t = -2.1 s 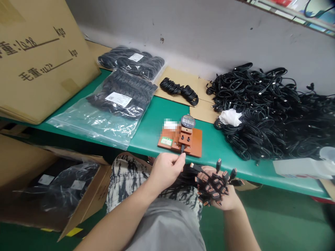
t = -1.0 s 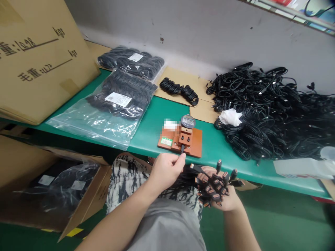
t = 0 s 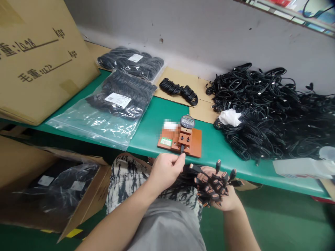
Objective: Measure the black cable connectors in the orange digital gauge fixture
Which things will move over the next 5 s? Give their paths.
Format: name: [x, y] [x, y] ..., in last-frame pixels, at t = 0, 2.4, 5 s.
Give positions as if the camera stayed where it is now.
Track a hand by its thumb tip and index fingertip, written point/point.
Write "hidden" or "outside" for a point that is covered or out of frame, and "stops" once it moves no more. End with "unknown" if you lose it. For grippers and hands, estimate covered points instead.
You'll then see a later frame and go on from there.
left hand: [185, 154]/[173, 171] [192, 161]/[197, 161] [186, 159]/[181, 162]
right hand: [204, 196]/[197, 178] [202, 194]/[199, 176] [203, 191]/[206, 187]

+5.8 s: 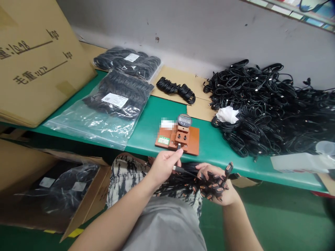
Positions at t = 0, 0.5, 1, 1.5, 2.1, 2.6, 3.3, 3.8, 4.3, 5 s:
black cable with connector: [179, 146] [179, 146] [180, 145] [180, 145] [180, 145] [180, 145] [178, 146] [156, 178] [149, 182] [143, 194]
left hand: [184, 149]/[180, 170] [184, 148]/[181, 170] [184, 147]/[181, 168] [184, 146]/[181, 166] [184, 146]/[181, 166] [184, 146]/[181, 166] [183, 148]/[180, 167] [157, 161]/[171, 165] [163, 182]/[164, 187] [151, 196]/[153, 199]

